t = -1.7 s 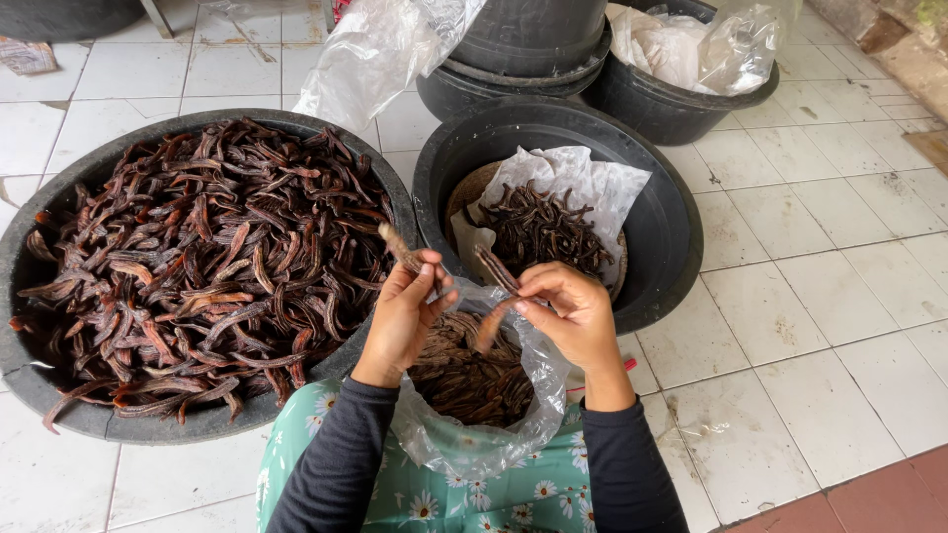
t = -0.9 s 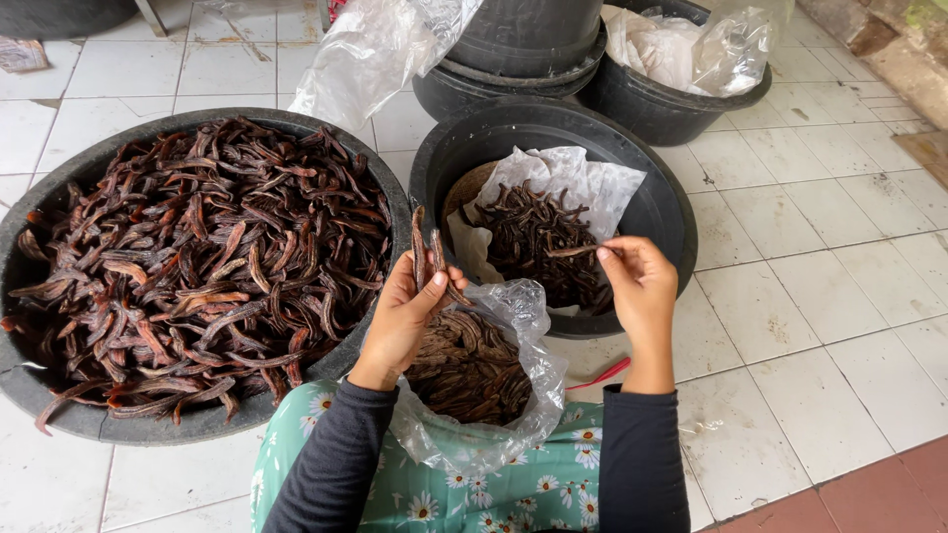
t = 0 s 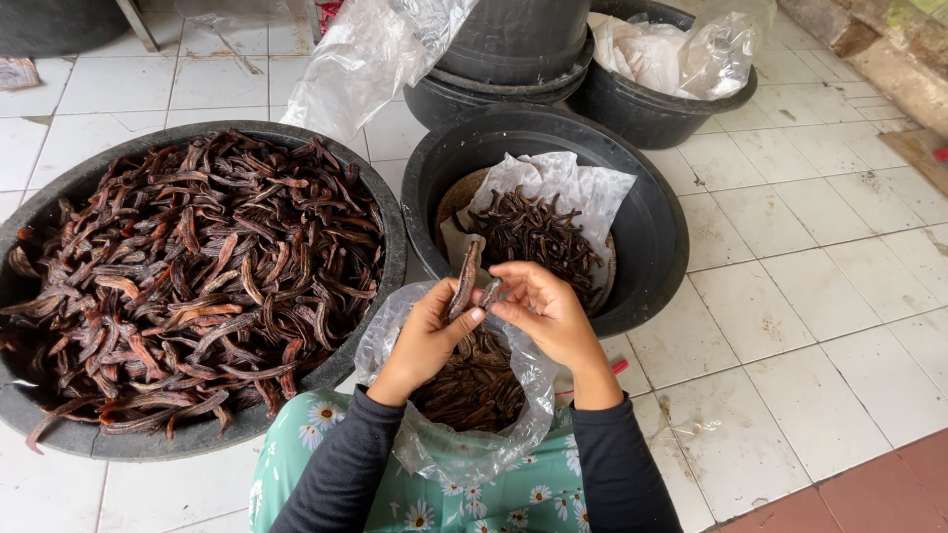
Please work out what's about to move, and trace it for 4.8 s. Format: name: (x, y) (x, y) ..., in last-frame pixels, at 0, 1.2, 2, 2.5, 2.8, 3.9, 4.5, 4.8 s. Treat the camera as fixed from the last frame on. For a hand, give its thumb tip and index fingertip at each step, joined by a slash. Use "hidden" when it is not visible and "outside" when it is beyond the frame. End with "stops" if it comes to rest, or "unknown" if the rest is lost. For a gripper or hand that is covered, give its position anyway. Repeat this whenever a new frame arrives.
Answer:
dried brown strip: hidden hidden hidden hidden hidden (480, 299) (588, 342) (553, 235)
left hand: (482, 312)/(479, 301) (478, 321)/(503, 320) (449, 364)/(454, 354) (447, 367)/(450, 363) (443, 371)/(446, 364) (462, 322)/(462, 282) (460, 331)/(460, 280) (460, 321)/(455, 280)
right hand: (495, 309)/(493, 275) (528, 279)/(529, 264) (611, 257)/(630, 236) (588, 263)/(602, 238) (588, 257)/(599, 236) (488, 305)/(486, 297) (590, 318)/(591, 309) (568, 272)/(580, 249)

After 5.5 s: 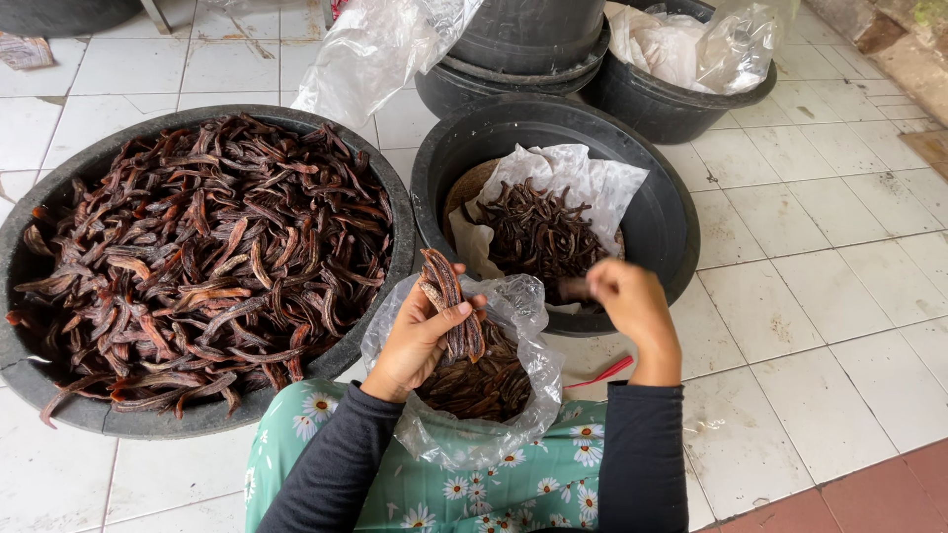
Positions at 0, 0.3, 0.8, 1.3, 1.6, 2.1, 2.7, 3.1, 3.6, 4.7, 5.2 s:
dried brown strip: hidden hidden hidden (560, 255) (584, 277) hidden hidden hidden hidden hidden hidden
dried brown strip: hidden hidden hidden hidden hidden (477, 282) (590, 244) hidden hidden hidden hidden
dried brown strip: hidden hidden hidden hidden hidden hidden hidden (480, 310) (576, 340) hidden hidden
left hand: (462, 305)/(461, 270) (461, 304)/(457, 264) (443, 292)/(448, 259) (467, 308)/(460, 268) (465, 305)/(454, 267) (459, 300)/(448, 266) (442, 289)/(441, 264) (453, 291)/(451, 276) (457, 308)/(459, 264) (430, 287)/(440, 257) (475, 313)/(468, 285)
right hand: (594, 286)/(592, 280) (611, 248)/(626, 233) (491, 329)/(486, 311) (580, 274)/(579, 268) (598, 279)/(600, 267) (510, 300)/(512, 290) (605, 252)/(607, 244) (488, 317)/(488, 298) (587, 324)/(584, 318) (591, 284)/(597, 275) (508, 303)/(510, 277)

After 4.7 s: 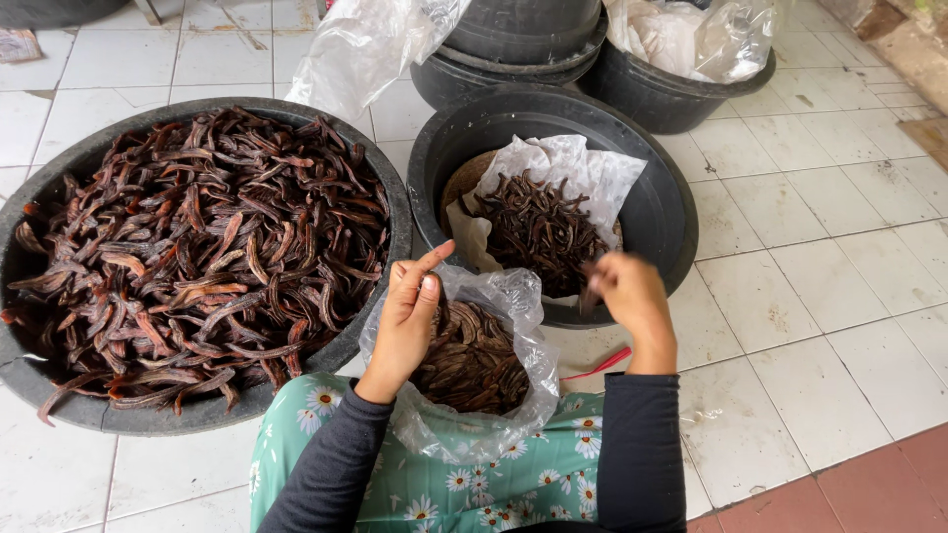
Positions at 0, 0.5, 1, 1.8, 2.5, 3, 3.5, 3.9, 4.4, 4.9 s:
bunch of dried brown strips: hidden hidden hidden hidden hidden hidden hidden (485, 337) (476, 321) (460, 304)
dried brown strip: hidden (486, 280) (591, 288) hidden hidden hidden hidden hidden hidden hidden
left hand: (435, 278)/(445, 248) (479, 305)/(473, 276) (442, 343)/(442, 342) (446, 330)/(442, 305) (449, 315)/(437, 289) (454, 337)/(448, 309) (459, 338)/(456, 315) (492, 343)/(496, 309) (481, 317)/(484, 298) (466, 297)/(472, 281)
right hand: (595, 278)/(601, 269) (512, 295)/(515, 269) (606, 279)/(603, 268) (588, 258)/(598, 236) (577, 263)/(586, 240) (482, 394)/(470, 382) (506, 352)/(499, 280) (524, 341)/(510, 305) (519, 332)/(513, 300) (542, 313)/(535, 305)

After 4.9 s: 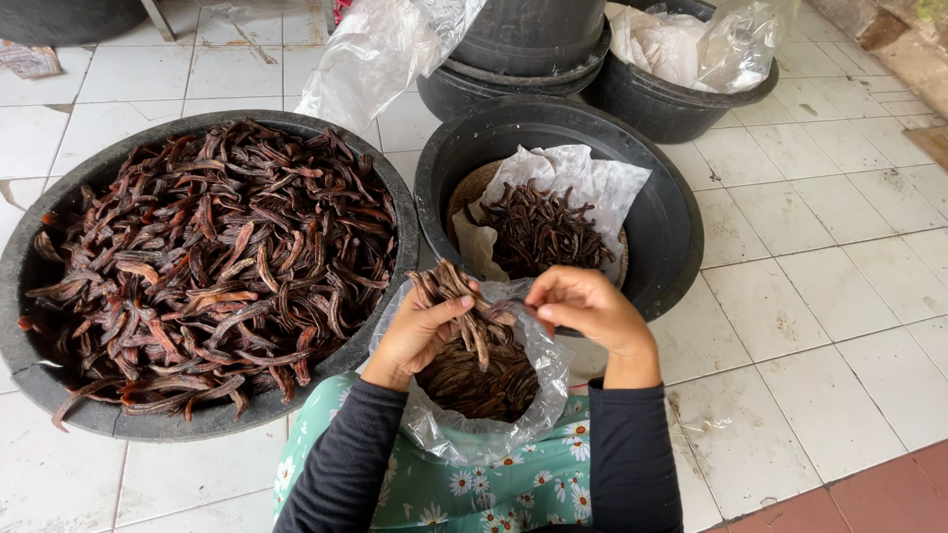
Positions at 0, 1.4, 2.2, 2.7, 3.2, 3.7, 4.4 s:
bunch of dried brown strips: (459, 306) (466, 316) (470, 331) (465, 322) (457, 297) (459, 301) (446, 306)
left hand: (465, 300)/(470, 284) (467, 315)/(470, 284) (478, 331)/(478, 293) (477, 323)/(477, 291) (457, 296)/(449, 269) (459, 296)/(457, 280) (458, 294)/(459, 278)
right hand: (541, 314)/(534, 306) (599, 230)/(623, 198) (507, 331)/(493, 292) (537, 274)/(550, 227) (543, 261)/(547, 253) (530, 262)/(533, 231) (558, 239)/(579, 209)

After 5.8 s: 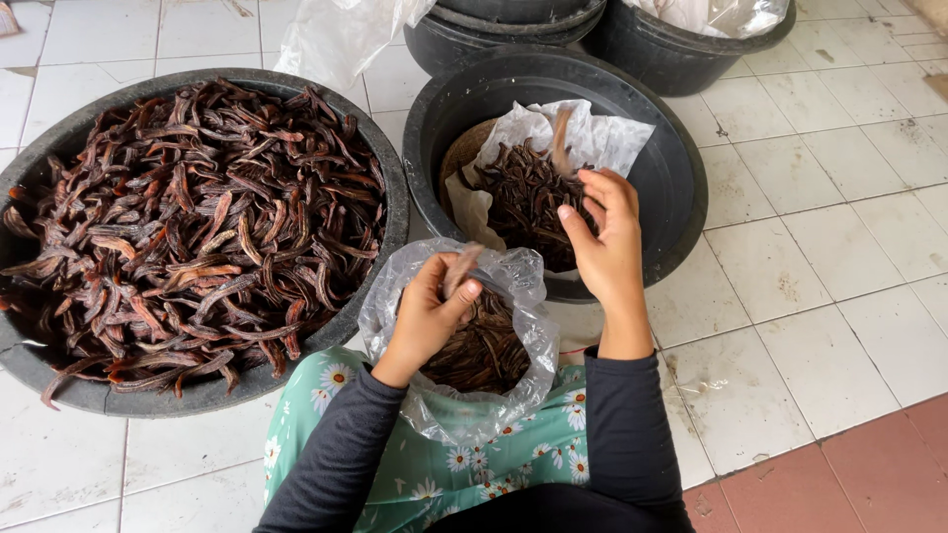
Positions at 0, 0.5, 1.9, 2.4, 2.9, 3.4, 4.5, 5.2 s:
clear plastic bag of dried strips: (467, 342) (467, 342) (467, 342) (480, 324) (482, 328) (483, 327) (470, 350) (470, 350)
bunch of dried brown strips: hidden hidden hidden hidden hidden hidden (453, 243) (419, 231)
left hand: (477, 284)/(472, 266) (483, 307)/(479, 289) (450, 328)/(424, 285) (454, 331)/(433, 316) (451, 330)/(434, 310) (450, 328)/(438, 305) (466, 265)/(459, 221) (434, 224)/(432, 212)
right hand: (564, 208)/(582, 173) (569, 216)/(575, 197) (563, 270)/(556, 245) (496, 332)/(490, 309) (491, 330)/(488, 305) (490, 321)/(485, 296) (519, 241)/(506, 229) (448, 211)/(439, 197)

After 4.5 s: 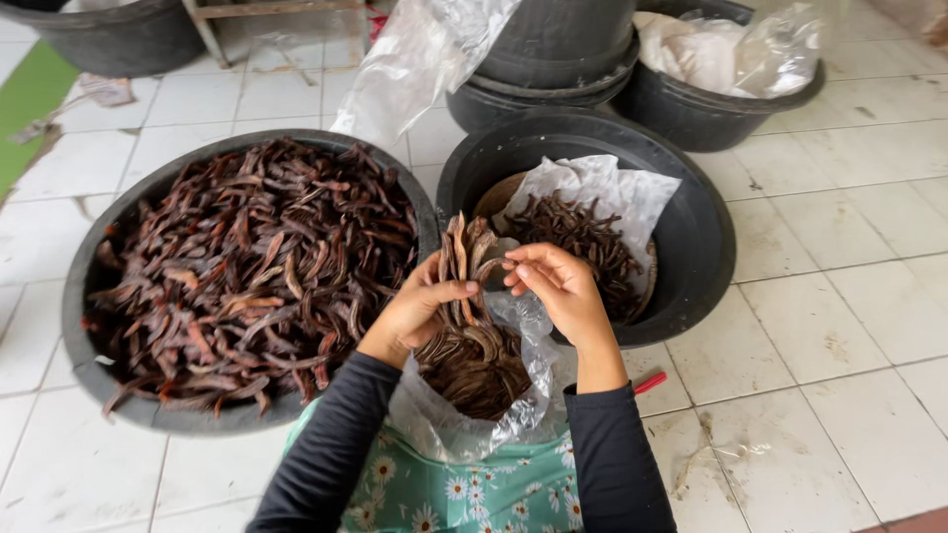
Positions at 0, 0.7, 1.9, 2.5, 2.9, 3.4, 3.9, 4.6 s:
bunch of dried brown strips: (462, 266) (439, 257) (440, 250) (449, 251) (460, 253) (436, 247) (452, 251) (447, 251)
dried brown strip: hidden hidden hidden hidden (486, 215) (485, 248) hidden hidden
left hand: (471, 286)/(471, 248) (453, 252)/(454, 241) (445, 247)/(451, 244) (454, 244)/(463, 234) (459, 247)/(467, 232) (442, 239)/(446, 234) (474, 257)/(464, 235) (459, 250)/(453, 243)
right hand: (520, 268)/(509, 257) (455, 235)/(449, 223) (498, 236)/(491, 231) (458, 234)/(457, 189) (474, 227)/(472, 216) (492, 232)/(489, 225) (446, 242)/(443, 207) (427, 217)/(427, 156)

